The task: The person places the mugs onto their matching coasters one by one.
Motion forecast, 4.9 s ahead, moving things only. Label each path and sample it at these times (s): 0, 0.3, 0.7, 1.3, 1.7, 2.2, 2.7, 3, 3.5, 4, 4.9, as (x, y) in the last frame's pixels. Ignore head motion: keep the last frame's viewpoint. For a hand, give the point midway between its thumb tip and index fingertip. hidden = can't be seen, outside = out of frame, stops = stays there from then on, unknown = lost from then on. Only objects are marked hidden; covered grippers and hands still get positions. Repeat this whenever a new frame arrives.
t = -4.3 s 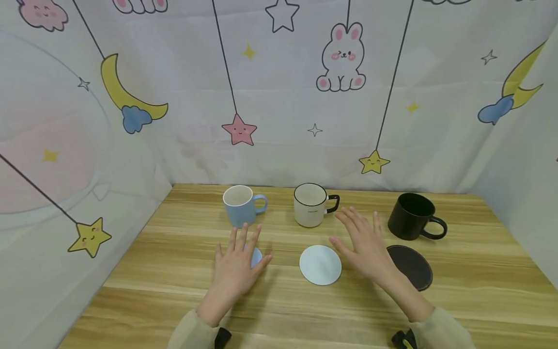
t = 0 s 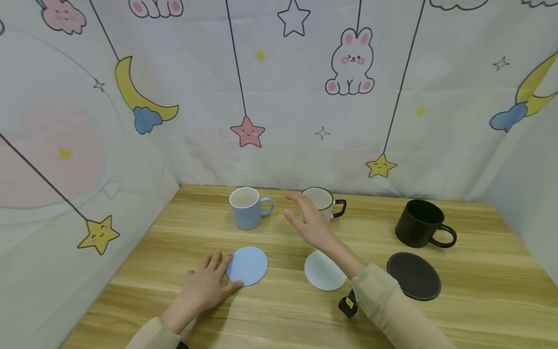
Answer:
right hand: (280, 203) (275, 203) (272, 201) (267, 197) (267, 196) (268, 195) (261, 198) stops

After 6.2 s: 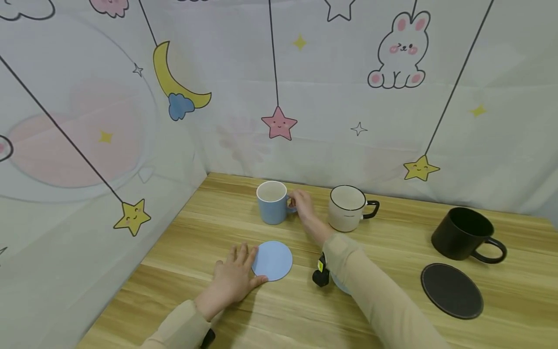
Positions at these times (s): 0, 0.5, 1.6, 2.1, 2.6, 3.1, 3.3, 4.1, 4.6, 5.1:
blue mug: (273, 203) (271, 202) (270, 203) (271, 203) (269, 205) (270, 208) (270, 208) (271, 217) (271, 220) (272, 223)
right hand: (287, 197) (286, 198) (283, 200) (285, 201) (284, 201) (284, 203) (286, 205) (287, 215) (289, 217) (290, 220)

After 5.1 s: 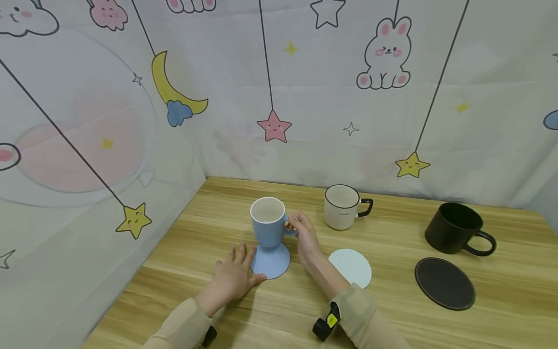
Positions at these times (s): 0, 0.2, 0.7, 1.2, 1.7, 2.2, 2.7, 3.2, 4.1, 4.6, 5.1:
blue mug: (269, 222) (269, 223) (267, 227) (268, 232) (268, 237) (266, 242) stops
right hand: (286, 219) (287, 220) (285, 223) (286, 227) (286, 231) (285, 235) (287, 238) (286, 239) (283, 240) (283, 237) (285, 234)

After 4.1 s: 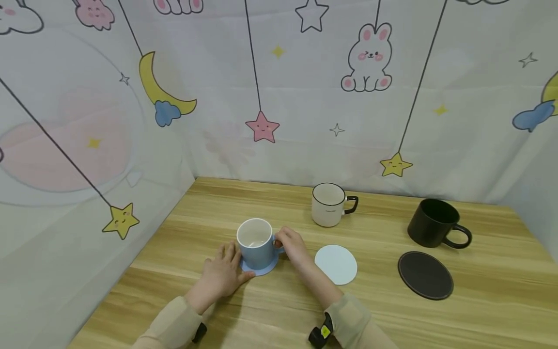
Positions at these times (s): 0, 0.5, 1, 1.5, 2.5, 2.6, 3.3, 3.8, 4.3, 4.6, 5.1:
left hand: (243, 258) (243, 258) (243, 262) (245, 268) (266, 277) (268, 277) (282, 267) (291, 262) (295, 259) (300, 260) (307, 258)
right hand: (272, 237) (271, 235) (273, 232) (280, 225) (305, 215) (307, 216) (323, 216) (333, 214) (340, 208) (344, 204) (348, 199)

